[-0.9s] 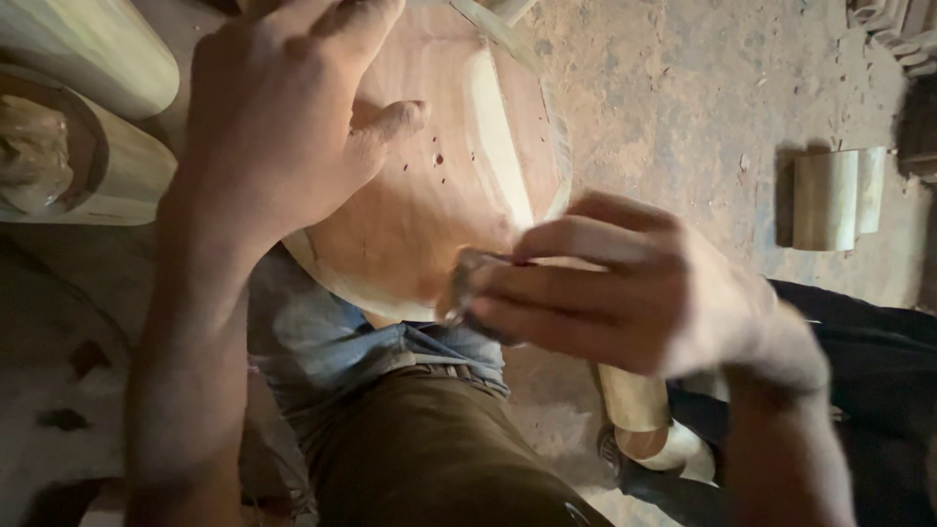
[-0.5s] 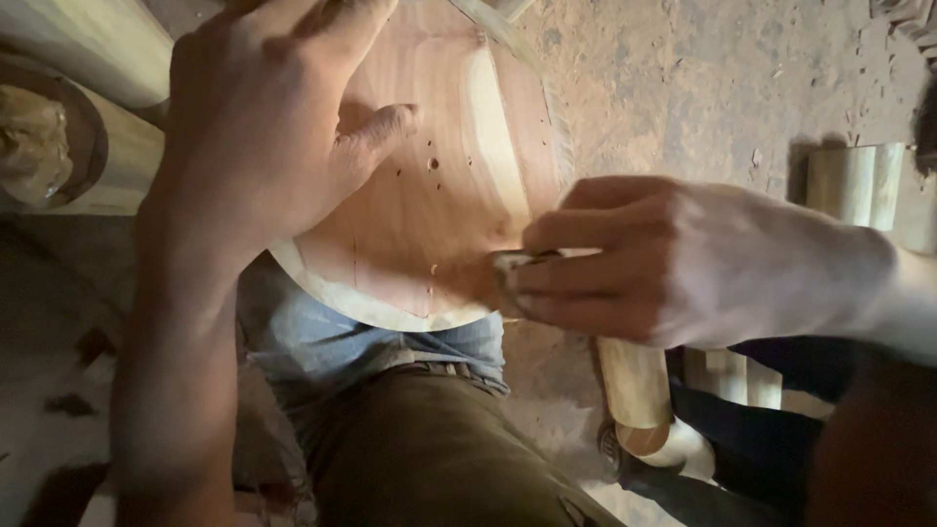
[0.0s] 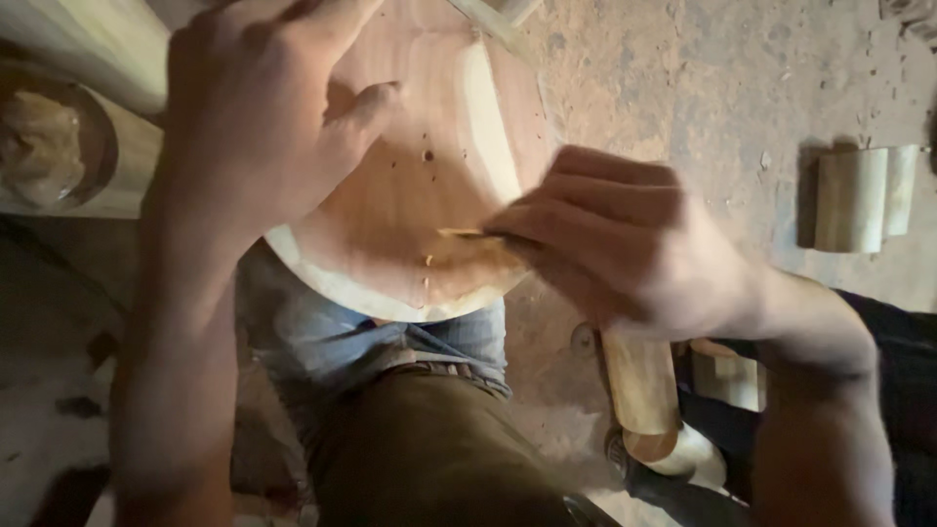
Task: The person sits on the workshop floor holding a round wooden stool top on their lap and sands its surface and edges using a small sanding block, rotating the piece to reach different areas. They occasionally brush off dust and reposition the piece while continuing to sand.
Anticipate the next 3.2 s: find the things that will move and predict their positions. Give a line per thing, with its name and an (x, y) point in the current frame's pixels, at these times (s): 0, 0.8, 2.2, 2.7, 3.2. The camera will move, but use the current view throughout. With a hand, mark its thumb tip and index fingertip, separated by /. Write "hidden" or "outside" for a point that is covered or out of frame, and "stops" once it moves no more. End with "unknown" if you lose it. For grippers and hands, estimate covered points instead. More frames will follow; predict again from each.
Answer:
small flat dark scraper: (477, 236) (443, 336) (480, 308) (452, 302) (411, 305)
right hand: (510, 238)/(507, 239) (471, 366)/(451, 343) (494, 345)/(476, 337) (489, 319)/(473, 305) (460, 316)/(441, 312)

